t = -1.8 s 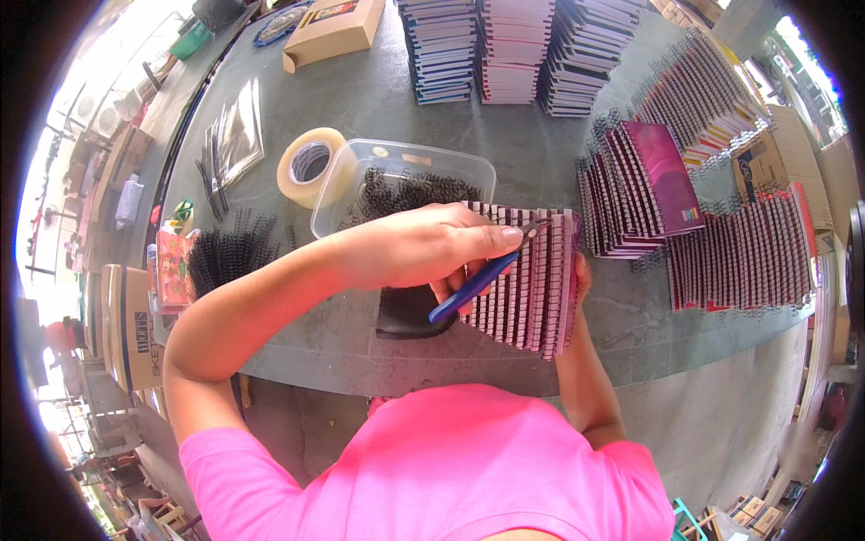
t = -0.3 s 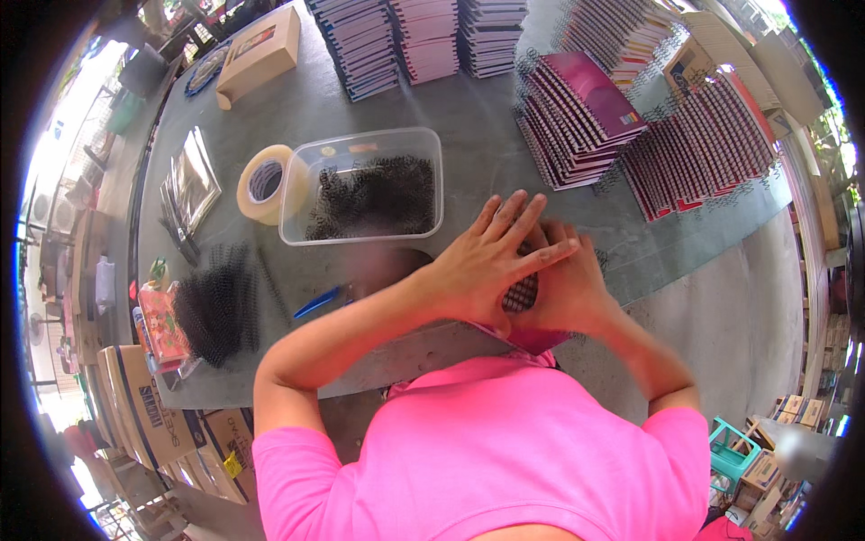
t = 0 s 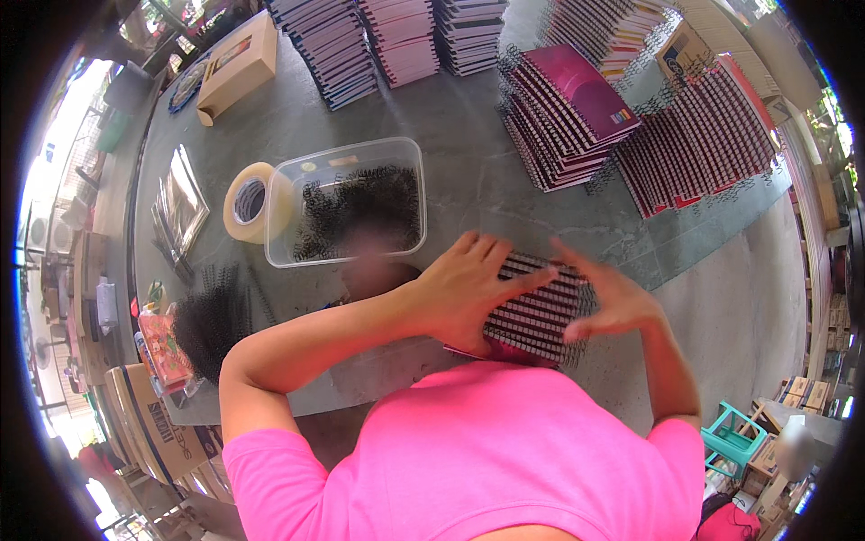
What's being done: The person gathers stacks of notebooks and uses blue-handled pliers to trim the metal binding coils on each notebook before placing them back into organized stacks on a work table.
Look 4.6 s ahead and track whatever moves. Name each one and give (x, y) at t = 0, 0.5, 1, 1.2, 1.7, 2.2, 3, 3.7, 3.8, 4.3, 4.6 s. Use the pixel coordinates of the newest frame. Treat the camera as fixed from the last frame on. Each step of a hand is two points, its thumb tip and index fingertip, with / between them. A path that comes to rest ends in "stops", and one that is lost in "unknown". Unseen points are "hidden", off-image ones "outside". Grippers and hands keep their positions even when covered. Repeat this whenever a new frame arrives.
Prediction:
stack of purple spiral notebooks: (530, 311) (512, 325) (527, 288) (526, 302) (520, 281) (524, 278) (518, 268) (508, 264) (491, 259) (451, 239) (491, 197)
left hand: (497, 351)/(555, 270) (500, 351)/(503, 265) (490, 210)/(522, 235) (483, 219)/(528, 251) (473, 198)/(517, 228) (469, 205)/(510, 219) (470, 199)/(514, 217) (449, 211)/(481, 212) (441, 247)/(428, 195) (417, 309)/(377, 226) (336, 350)/(320, 304)
right hand: (568, 343)/(556, 249) (510, 352)/(537, 310) (529, 337)/(598, 270) (507, 361)/(576, 275) (507, 370)/(580, 256) (494, 343)/(595, 266) (492, 337)/(581, 240) (519, 308)/(517, 243) (531, 256)/(485, 235) (532, 196)/(460, 186) (555, 167)/(497, 160)

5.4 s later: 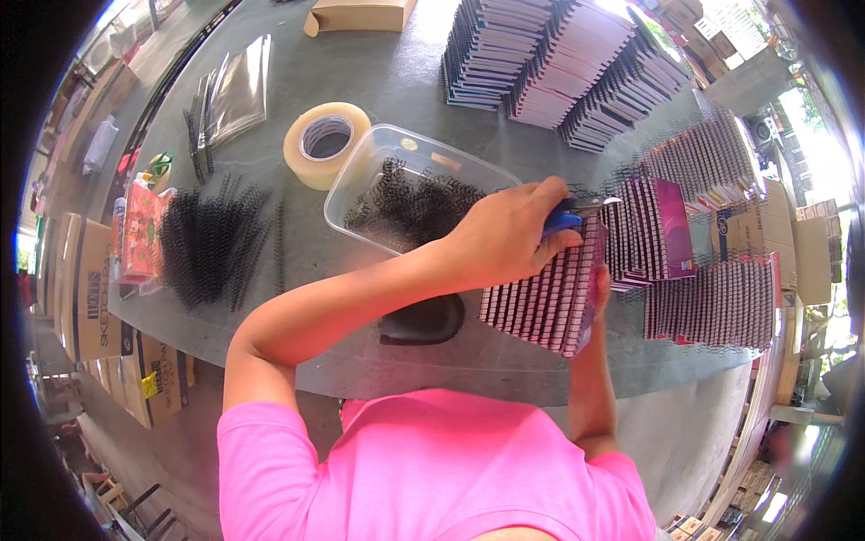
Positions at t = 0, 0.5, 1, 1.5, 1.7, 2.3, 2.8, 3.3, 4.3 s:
blue-handled pliers: (568, 215) (462, 201) (461, 209) (453, 205) (461, 212) (475, 206) (473, 204) (469, 202) (483, 211)
stack of purple spiral notebooks: (547, 287) (551, 269) (551, 278) stops
left hand: (573, 244)/(552, 208) (440, 209)/(457, 172) (437, 214)/(455, 180) (428, 211)/(442, 178) (435, 212)/(446, 184) (438, 205)/(459, 178) (441, 201)/(462, 173) (433, 204)/(457, 169) (442, 214)/(459, 184)
right hand: (608, 270)/(560, 242) (615, 254)/(578, 231) (613, 259)/(573, 240) (609, 260)/(570, 241) (607, 262)/(566, 244) (605, 257)/(565, 239) stops

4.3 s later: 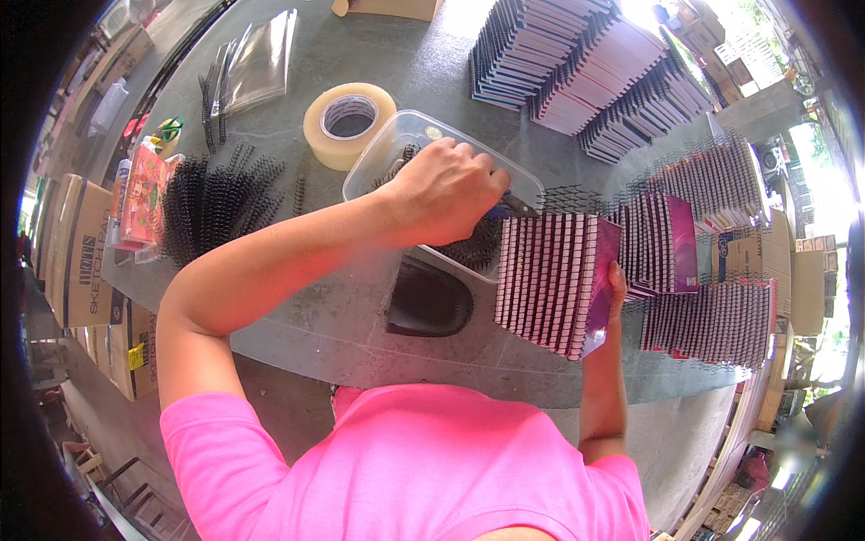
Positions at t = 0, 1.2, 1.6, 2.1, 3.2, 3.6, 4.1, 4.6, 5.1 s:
blue-handled pliers: (504, 208) (516, 208) (518, 203) (522, 203) (515, 200) (500, 209) (495, 185) (521, 172) (465, 264)
stack of purple spiral notebooks: (557, 283) (557, 283) (557, 282) (556, 282) (556, 280) (555, 281) (556, 283) (555, 288) (570, 301)
left hand: (462, 207)/(483, 179) (474, 208)/(494, 185) (482, 205)/(508, 174) (486, 205)/(505, 174) (483, 202)/(509, 168) (473, 230)/(469, 202) (493, 221)/(490, 197) (533, 213)/(523, 195) (490, 244)/(483, 264)
right hand: (613, 264)/(572, 244) (609, 265)/(571, 247) (611, 263)/(569, 244) (612, 264)/(571, 242) (608, 256)/(565, 247) (605, 255)/(566, 247) (608, 260)/(565, 245) (607, 266)/(563, 251) (607, 292)/(568, 263)

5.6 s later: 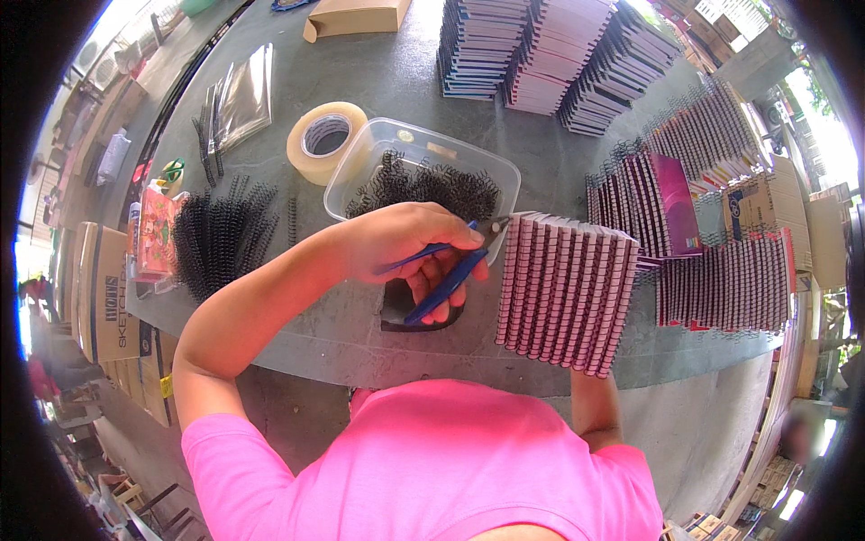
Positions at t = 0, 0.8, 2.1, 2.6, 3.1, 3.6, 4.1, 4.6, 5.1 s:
blue-handled pliers: (453, 264) (459, 280) (453, 275) (454, 283) (471, 292) (469, 293) (467, 286) (473, 282) (515, 254)
stack of purple spiral notebooks: (566, 291) (560, 292) (540, 287) (537, 289) (534, 291) stops
left hand: (470, 247)/(470, 268) (485, 255)/(468, 267) (493, 250)/(460, 273) (494, 251)/(460, 271) (502, 253)/(478, 297) (501, 250)/(485, 306) (503, 259)/(472, 285) (511, 253)/(474, 280) (515, 262)/(477, 274)
right hand: (604, 271)/(557, 245) (610, 274)/(562, 247) (606, 270)/(557, 242) (597, 271)/(548, 249) (594, 273)/(542, 252) (599, 276)/(549, 251) (593, 274)/(545, 252) (588, 274)/(542, 252) (586, 273)/(537, 254)

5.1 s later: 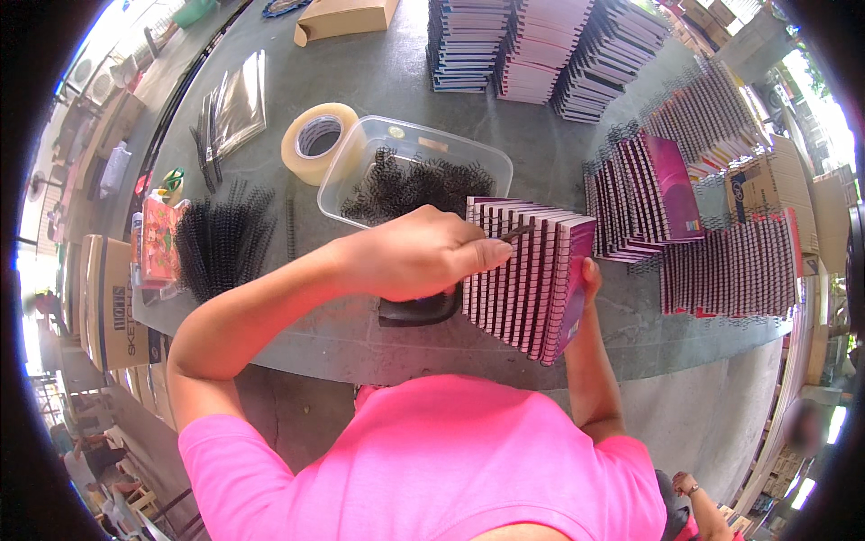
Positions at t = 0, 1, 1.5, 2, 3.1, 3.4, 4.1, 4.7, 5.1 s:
blue-handled pliers: (503, 241) (512, 244) (354, 322) (361, 312) stops
stack of purple spiral notebooks: (528, 279) (535, 284) (533, 295) (566, 336) (790, 363) (751, 370) (739, 345) (733, 345) (807, 342)
stack of yellow spiral notebooks: (700, 116) (700, 116) (700, 116) (700, 116) (700, 116) (674, 128) (702, 158) (711, 168) (751, 162)
left hand: (506, 250)/(471, 265) (507, 273)/(492, 234) (378, 337)/(364, 301) (547, 356)/(534, 267) (625, 109)/(611, 113) (613, 144)/(604, 151) (655, 174)/(645, 145) (671, 181)/(666, 158) (775, 149)/(771, 136)
right hand: (585, 261)/(534, 243) (584, 264)/(533, 245) (586, 286)/(548, 272) (595, 333)/(563, 299) (778, 296)/(781, 287) (764, 299)/(766, 293) (753, 308)/(754, 305) (753, 316)/(752, 313) (810, 294)/(808, 281)

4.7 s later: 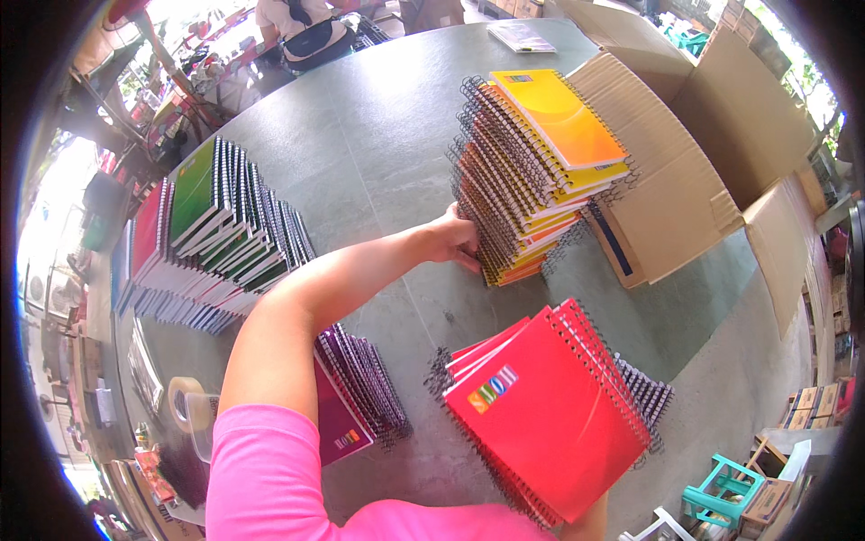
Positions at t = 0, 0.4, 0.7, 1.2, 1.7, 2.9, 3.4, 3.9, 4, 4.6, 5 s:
stack of purple spiral notebooks: (646, 399) (734, 437) hidden (176, 140) (361, 218) (423, 190) (405, 188) stops
stack of purple spiral notebooks: (354, 395) (354, 395) (354, 395) (354, 395) (354, 395) (354, 395) (354, 395) (348, 386) (347, 386) (332, 401) (262, 461)
left hand: (472, 248)/(468, 209) (438, 217)/(462, 157) unknown
right hand: (663, 357)/(671, 338) (726, 366)/(731, 314) outside (252, 13)/(247, 34) (375, 179)/(374, 186) (426, 165)/(433, 152) (327, 229)/(353, 223) (342, 358)/(348, 360) (346, 353)/(351, 359) (340, 384)/(363, 332) (306, 419)/(279, 419)

